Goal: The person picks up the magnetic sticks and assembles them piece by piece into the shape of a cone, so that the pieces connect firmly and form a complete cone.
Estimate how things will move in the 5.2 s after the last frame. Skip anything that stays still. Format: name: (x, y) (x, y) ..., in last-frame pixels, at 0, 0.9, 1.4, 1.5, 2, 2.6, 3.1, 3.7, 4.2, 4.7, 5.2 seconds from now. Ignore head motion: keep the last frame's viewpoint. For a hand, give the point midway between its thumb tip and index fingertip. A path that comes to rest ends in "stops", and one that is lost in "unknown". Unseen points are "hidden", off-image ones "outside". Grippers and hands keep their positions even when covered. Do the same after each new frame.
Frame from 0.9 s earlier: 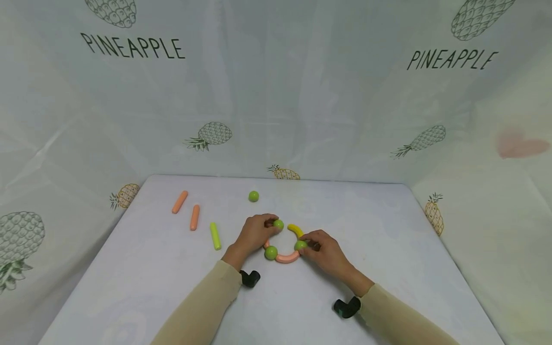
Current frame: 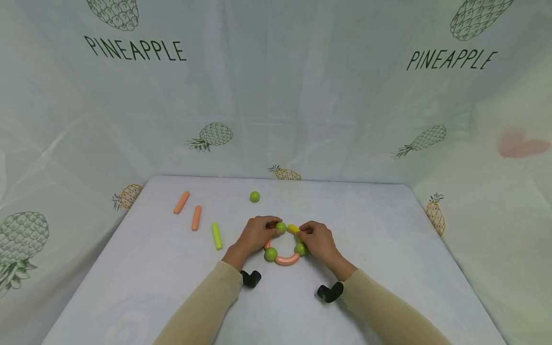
left hand: (283, 229) (283, 230) (283, 229) (283, 229) (281, 227) (281, 226) (281, 226) (277, 224) (263, 221) (222, 226) (218, 234)
right hand: (300, 235) (299, 235) (302, 234) (303, 236) (301, 247) stops

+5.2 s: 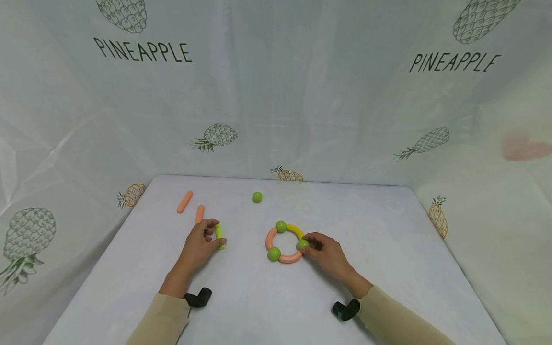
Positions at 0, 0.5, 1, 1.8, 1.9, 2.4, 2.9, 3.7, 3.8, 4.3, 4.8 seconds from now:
straight lime magnetic stick: (220, 236) (228, 231) (227, 232) (227, 231) (228, 228) (249, 215) (277, 212) (282, 214) (282, 214) (288, 213) (288, 212)
left hand: (220, 234) (219, 231) (224, 235) (225, 235) (225, 232) (248, 219) (279, 215) (283, 218) (283, 218) (281, 221) (272, 234)

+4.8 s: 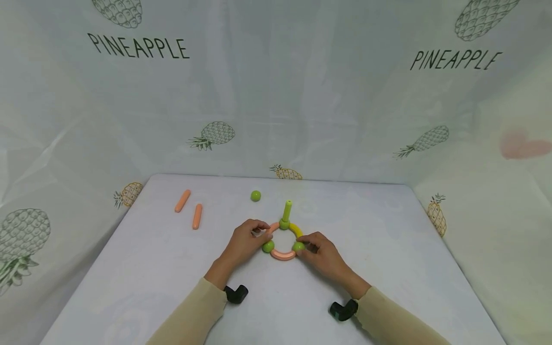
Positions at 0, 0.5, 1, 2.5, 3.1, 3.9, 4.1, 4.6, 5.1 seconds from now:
straight lime magnetic stick: (287, 211) (296, 210) stops
straight peach magnetic stick: (198, 217) (198, 217) hidden (204, 217) (204, 214) (247, 214) (260, 217) (273, 223) (271, 223)
left hand: (271, 234) (255, 229) (214, 213) (200, 218) (201, 216) (247, 218) (260, 220) (275, 227) (275, 231)

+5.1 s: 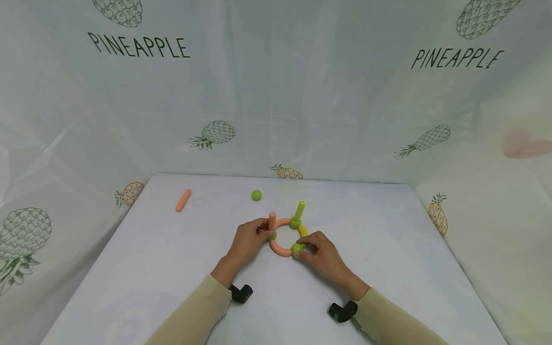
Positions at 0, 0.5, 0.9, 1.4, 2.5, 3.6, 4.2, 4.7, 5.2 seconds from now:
straight lime magnetic stick: (300, 210) (300, 212) (300, 212) (301, 213) (301, 219) stops
straight peach magnetic stick: (272, 222) (272, 221) (272, 222) (272, 221) (274, 213) stops
straight peach magnetic stick: (184, 199) (184, 199) (184, 199) (184, 199) (184, 199) (184, 198) (190, 201) (193, 204) (194, 203)
left hand: (276, 230) (274, 229) (274, 230) (274, 230) (263, 219) (183, 198) (182, 204) (188, 206) (190, 205)
right hand: (296, 253) (295, 254) (306, 230) (297, 225) (299, 233) stops

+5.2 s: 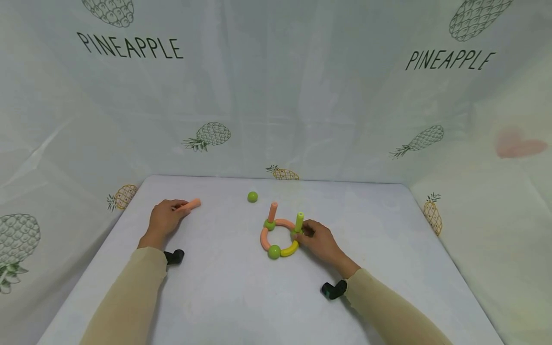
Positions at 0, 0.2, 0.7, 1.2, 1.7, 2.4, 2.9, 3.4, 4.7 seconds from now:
straight peach magnetic stick: (189, 206) (191, 204) (197, 206) (229, 214) (265, 233) (275, 238) (274, 237) (269, 236) (269, 235)
left hand: (184, 207) (186, 206) (195, 208) (228, 217) (266, 236) (277, 247) (277, 248) (272, 248) (270, 246)

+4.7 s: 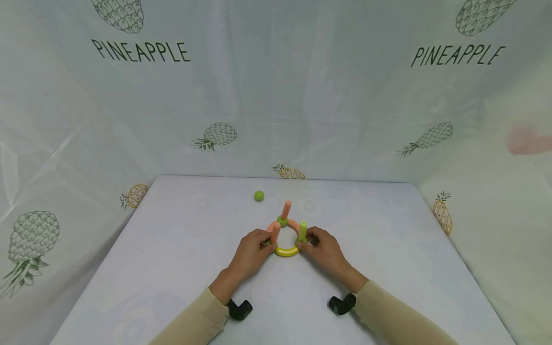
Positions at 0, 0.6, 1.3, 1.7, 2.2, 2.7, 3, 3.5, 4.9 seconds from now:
ring of curved magnetic sticks and green balls: (286, 238) (282, 239) (275, 240) (276, 239) (278, 240) (281, 240) stops
straight lime magnetic stick: (303, 231) (298, 233) (291, 233) (292, 233) (299, 232) stops
straight peach magnetic stick: (274, 233) (270, 234) (263, 235) (264, 235) (273, 234) stops
green magnetic ball: (259, 196) (259, 196) (259, 196) (259, 196) (259, 196) (259, 196) (259, 196) (259, 195) (287, 196)
left hand: (276, 244) (271, 246) (265, 246) (266, 247) (265, 238) (251, 202) (255, 197) (259, 196) (289, 199)

